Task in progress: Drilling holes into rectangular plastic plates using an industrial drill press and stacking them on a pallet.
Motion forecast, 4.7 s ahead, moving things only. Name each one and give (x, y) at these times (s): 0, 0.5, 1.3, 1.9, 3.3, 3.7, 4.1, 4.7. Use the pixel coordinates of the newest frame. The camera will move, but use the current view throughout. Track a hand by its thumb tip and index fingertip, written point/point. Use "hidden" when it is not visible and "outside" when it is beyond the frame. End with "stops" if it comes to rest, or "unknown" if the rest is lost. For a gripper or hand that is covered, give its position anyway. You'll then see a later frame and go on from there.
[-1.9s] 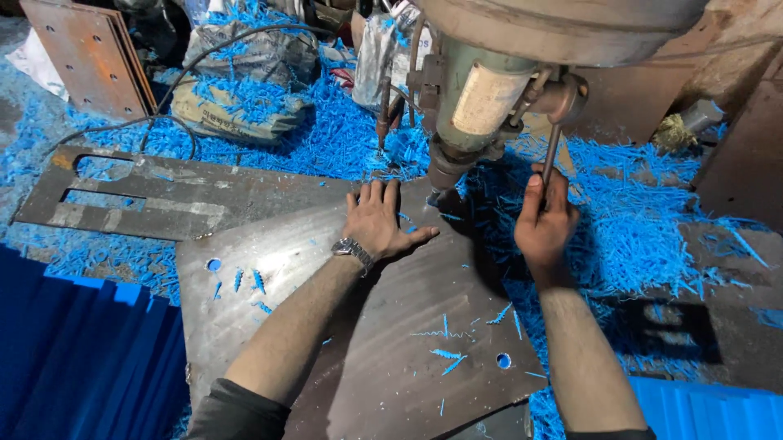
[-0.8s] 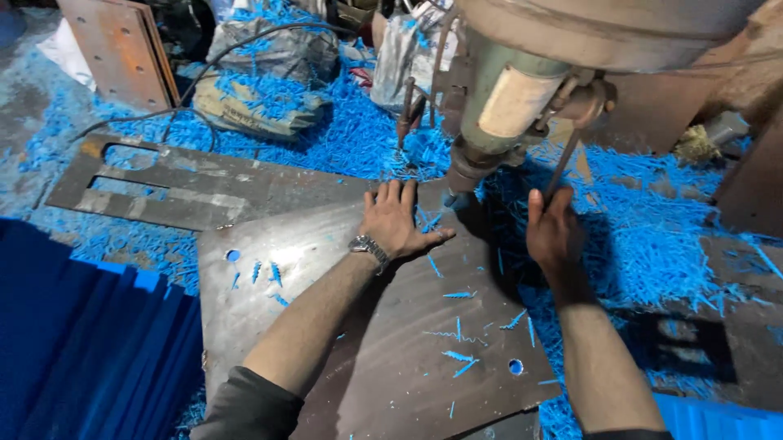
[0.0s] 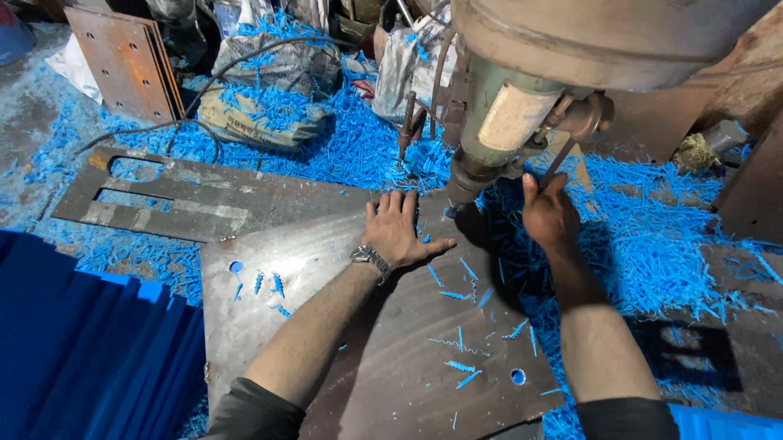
dark metal template plate with corner holes: (379, 328) (380, 328) (387, 327) (388, 324) (387, 336) (377, 346) (373, 374) (383, 358)
drill press feed handle: (586, 117) (585, 120) (601, 122) (601, 128) (609, 143) (619, 155) stops
left hand: (449, 244)/(412, 193) (450, 246)/(412, 194) (463, 244)/(423, 192) (462, 246)/(423, 191) (461, 258)/(423, 201) (465, 266)/(423, 209) (494, 305)/(463, 242) outside
right hand: (529, 177)/(549, 187) (529, 165)/(546, 176) (565, 151)/(561, 160) (570, 127)/(557, 125) (534, 208)/(556, 220) outside/(760, 179) (646, 329)/(605, 340) (524, 317)/(531, 284)

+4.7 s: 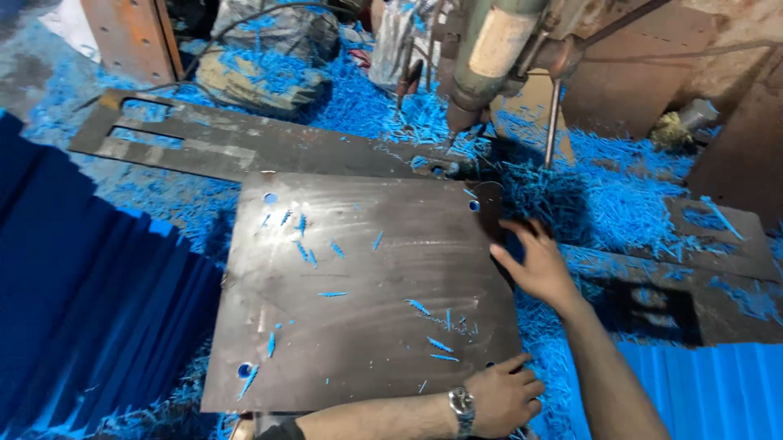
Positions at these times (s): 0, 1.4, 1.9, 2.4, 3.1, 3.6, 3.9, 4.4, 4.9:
dark metal template plate with corner holes: (367, 287) (312, 269) (324, 286) (371, 267) (366, 268) (357, 265) (357, 269) stops
drill press feed handle: (562, 59) (562, 59) (562, 59) (562, 59) (562, 59) (512, 66) (462, 42) (479, 52) (475, 54)
left hand: (530, 412)/(530, 406) (203, 288)/(209, 292) (211, 296)/(223, 289) (264, 252)/(269, 247) (370, 179)/(358, 140) (394, 177)/(373, 140) (393, 177)/(372, 144) stops
right hand: (496, 250)/(505, 223) (437, 371)/(467, 316) unknown

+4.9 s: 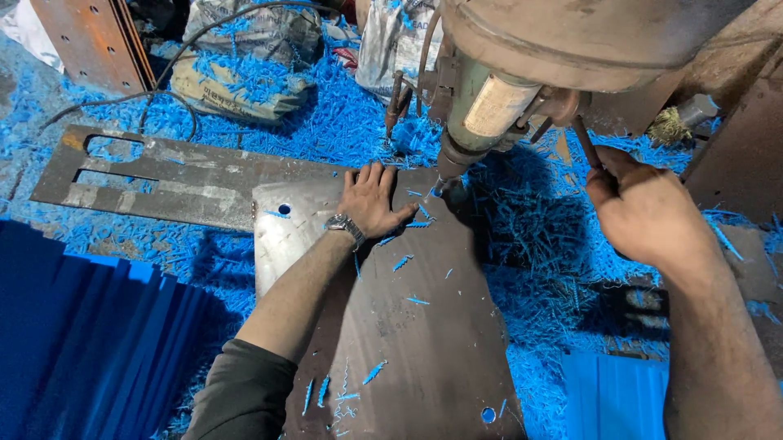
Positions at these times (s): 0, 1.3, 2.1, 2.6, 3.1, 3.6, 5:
right hand: (601, 184)/(598, 160) (589, 193)/(591, 159) (566, 187)/(570, 159) (561, 192)/(566, 161) (560, 191)/(561, 164) (560, 191)/(561, 164) (542, 185)/(538, 177)

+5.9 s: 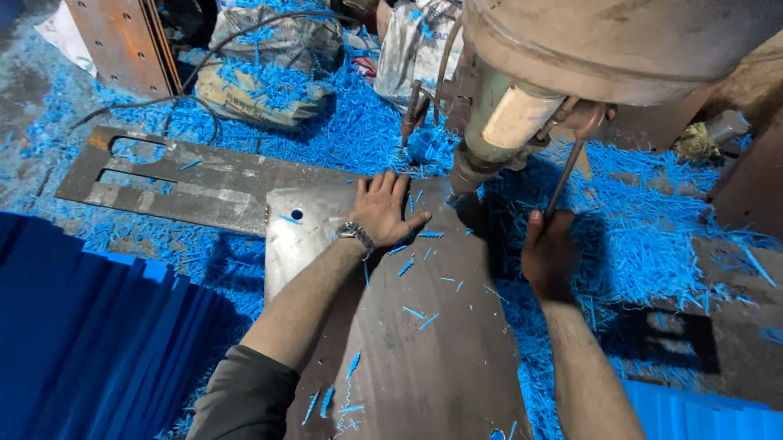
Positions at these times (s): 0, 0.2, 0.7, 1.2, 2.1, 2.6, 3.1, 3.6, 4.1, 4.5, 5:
drill press feed handle: (587, 121) (583, 122) (576, 127) (576, 131) (556, 152) (565, 154) (572, 144) (582, 130) (599, 105) stops
left hand: (423, 218)/(404, 181) (423, 219)/(405, 181) (426, 219)/(406, 181) (422, 219)/(404, 181) (417, 222)/(397, 185) (417, 223)/(397, 184) (417, 224)/(395, 188) (417, 224)/(394, 188) (419, 223)/(394, 183) (375, 209)/(350, 180) (360, 200)/(316, 176)
right hand: (537, 216)/(549, 221) (532, 210)/(548, 213) (527, 194)/(543, 201) (526, 171)/(541, 181) (523, 159)/(537, 147) (522, 139)/(528, 148) (519, 135)/(525, 149) (525, 185)/(535, 199) (612, 245)/(599, 245) (529, 414)/(519, 415) (528, 423)/(528, 396)

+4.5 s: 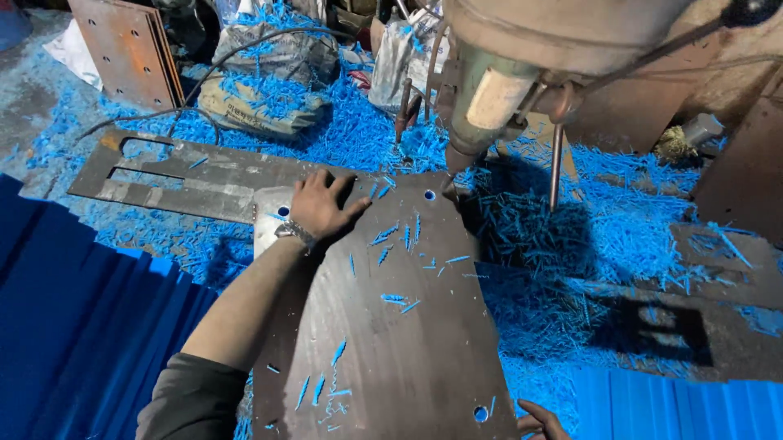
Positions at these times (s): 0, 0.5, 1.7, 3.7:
dark metal template plate with corner holes: (371, 306) (370, 301) (402, 386) outside
left hand: (370, 202)/(347, 176) (356, 194)/(316, 173) (263, 304)/(354, 249) (629, 381)/(607, 376)
right hand: (526, 408)/(516, 410) (522, 413)/(523, 388) (400, 402)/(406, 326) outside

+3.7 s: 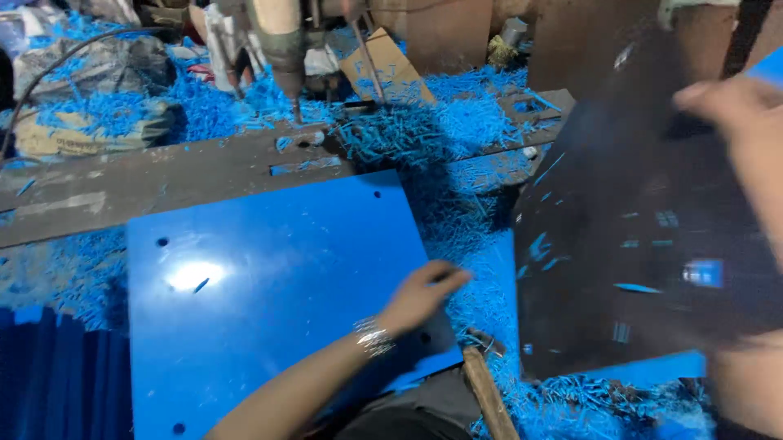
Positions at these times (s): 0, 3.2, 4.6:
blue plastic plate: (281, 299) (40, 256) outside
left hand: (466, 279)/(460, 283) outside outside
right hand: (694, 92)/(691, 101) (290, 134)/(248, 103) outside

